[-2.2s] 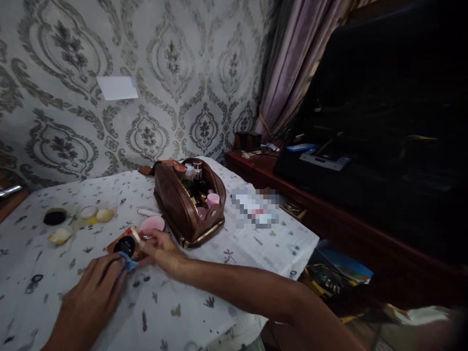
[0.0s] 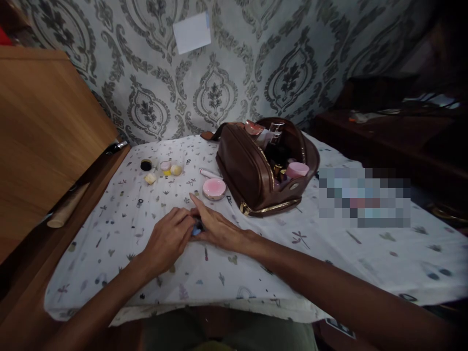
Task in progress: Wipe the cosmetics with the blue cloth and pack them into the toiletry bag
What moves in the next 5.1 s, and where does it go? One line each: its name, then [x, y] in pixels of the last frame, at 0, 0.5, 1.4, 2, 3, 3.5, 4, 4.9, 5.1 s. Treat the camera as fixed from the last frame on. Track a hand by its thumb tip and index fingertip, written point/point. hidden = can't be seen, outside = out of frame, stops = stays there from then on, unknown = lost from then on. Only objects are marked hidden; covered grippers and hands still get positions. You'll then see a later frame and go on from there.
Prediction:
blue cloth: [196, 230] [169, 234] [171, 211] hidden [241, 159] [243, 159] [243, 159] [240, 162] [238, 163]
square gold compact: [197, 223] [179, 227] [190, 206] [211, 185] [271, 137] [243, 153] [244, 155] [247, 159] [248, 165]
left hand: [192, 224]/[197, 226] [166, 231]/[169, 234] [178, 187]/[174, 189] unknown
right hand: [189, 238]/[188, 193] [188, 242]/[178, 216] [200, 212]/[206, 213] [230, 191]/[228, 193] [280, 140]/[290, 151] [252, 158]/[251, 161] [263, 175]/[244, 161] [258, 166]/[250, 157] [278, 143]/[278, 154]

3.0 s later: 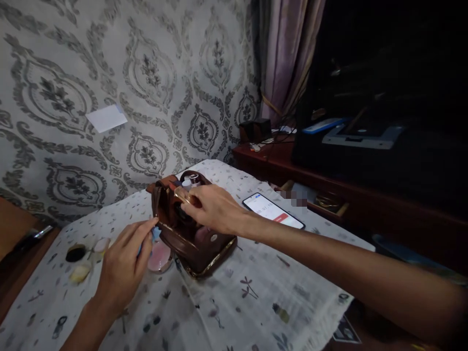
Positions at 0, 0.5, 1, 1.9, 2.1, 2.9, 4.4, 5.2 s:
blue cloth: [156, 233] [157, 232] [157, 233] [155, 236] [154, 238] [156, 261] [142, 248] [132, 297]
square gold compact: [184, 197] [174, 210] [175, 211] [179, 215] [181, 220] stops
white tube: [154, 237] [154, 237] [154, 237] [154, 237] [154, 237] [154, 237] [149, 242] [150, 269]
left hand: [149, 236]/[159, 221] [152, 235]/[162, 218] [152, 237]/[161, 219] [154, 238]/[161, 217] [153, 239]/[160, 216] [163, 261]/[162, 244] [147, 247]/[147, 240] [144, 278]/[142, 274]
right hand: [184, 205]/[194, 213] [177, 219]/[179, 219] [190, 232]/[174, 220] [183, 225]/[177, 216] [184, 206]/[188, 215] [162, 306]/[164, 307] [163, 312]/[161, 305] [154, 294]/[150, 279]

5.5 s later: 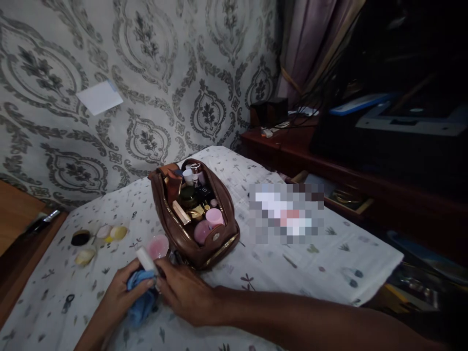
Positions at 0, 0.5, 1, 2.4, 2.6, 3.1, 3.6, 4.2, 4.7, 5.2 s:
blue cloth: [142, 294] [133, 306] [136, 316] [160, 236] [154, 241] [142, 252] [147, 244] [146, 235] [149, 231] [151, 230]
white tube: [147, 261] [145, 293] [145, 297] [212, 182] [212, 173] [205, 180] [203, 183] [170, 189] [181, 210] [180, 216]
left hand: [154, 275]/[152, 267] [133, 261]/[132, 276] [136, 266]/[142, 267] [172, 216]/[178, 212] [183, 219]/[178, 224] [182, 217]/[182, 212] [185, 222]/[181, 211] [165, 208]/[163, 208] stops
right hand: [156, 282]/[152, 277] [147, 320]/[147, 299] [155, 318]/[147, 301] [216, 189]/[224, 155] [216, 170]/[216, 153] [207, 177]/[205, 162] [204, 180]/[204, 169] [172, 188]/[163, 184] [179, 207]/[173, 204] [185, 219]/[180, 222]

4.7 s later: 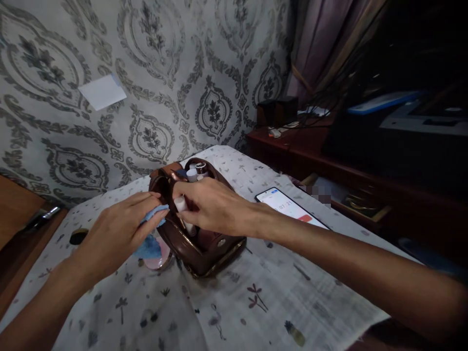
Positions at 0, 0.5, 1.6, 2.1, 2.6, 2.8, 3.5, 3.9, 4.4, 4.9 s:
blue cloth: [150, 236] [152, 235] [156, 239] [157, 234] [158, 230] [135, 227] [155, 257] [141, 262] [134, 257] [123, 265]
white tube: [184, 213] [183, 219] [189, 229] stops
round pink jar with metallic rim: [157, 255] [157, 255] hidden hidden hidden hidden [159, 272] [149, 265] [148, 270] [139, 273]
brown leather toiletry bag: [197, 221] [197, 220] [198, 214] [199, 213] [201, 212] [199, 216] stops
left hand: [167, 212]/[167, 209] [167, 212]/[167, 207] [157, 232]/[174, 222] unknown
right hand: [183, 210]/[176, 206] [189, 222]/[183, 226] [200, 224]/[203, 230] unknown

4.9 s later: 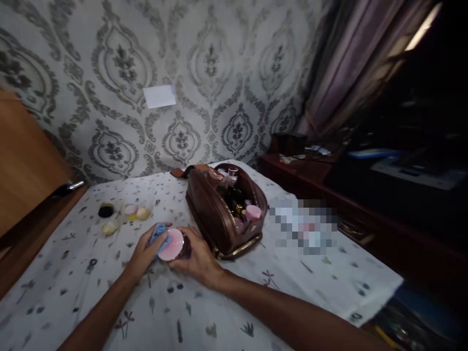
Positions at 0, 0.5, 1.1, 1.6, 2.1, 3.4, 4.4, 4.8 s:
blue cloth: [159, 236] [158, 245] [165, 243] [164, 250] [165, 243] hidden [231, 216] [226, 220]
round pink jar with metallic rim: [173, 245] [173, 243] [180, 241] [177, 239] [180, 242] [234, 228] [233, 207] [234, 214]
left hand: [168, 230]/[170, 225] [170, 229]/[169, 227] [177, 244]/[178, 228] [174, 239]/[177, 232] [177, 248]/[176, 230] unknown
right hand: [169, 263]/[171, 231] [167, 264]/[173, 227] [171, 259]/[176, 224] [172, 256]/[180, 223] [178, 240]/[177, 229] [249, 237]/[228, 196] [236, 207]/[236, 204] [241, 220]/[232, 201]

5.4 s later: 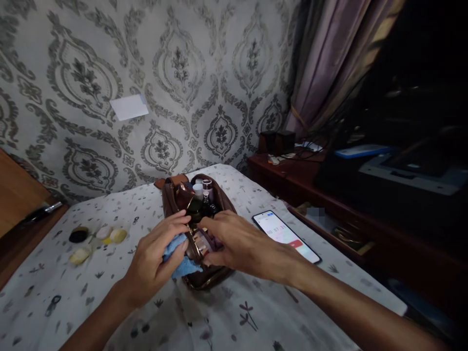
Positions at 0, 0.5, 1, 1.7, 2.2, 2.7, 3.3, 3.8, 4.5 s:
blue cloth: [180, 256] [177, 259] [123, 267] [104, 260] [114, 265] [80, 255] [126, 242] [124, 253] [119, 289]
small jar with yellow lid: [105, 235] [105, 235] [106, 238] [107, 242] [112, 244] [122, 237] [122, 237] [114, 241] [120, 278]
small black jar: [79, 235] [79, 235] [79, 235] [79, 235] [79, 235] [79, 232] [136, 222] [148, 219] [148, 219]
left hand: [182, 241]/[192, 232] [178, 245]/[187, 234] [115, 248]/[123, 240] [95, 248]/[107, 229] [106, 260]/[119, 239] [83, 227]/[81, 218] [117, 235]/[128, 221] [120, 240]/[125, 232] [121, 263]/[131, 258]
right hand: [205, 258]/[203, 239] [204, 261]/[197, 235] [174, 298]/[168, 296] [131, 285]/[127, 291] [135, 287]/[132, 291] [135, 287]/[133, 293] [138, 287]/[132, 292] [139, 287]/[133, 290] [122, 282]/[130, 258]

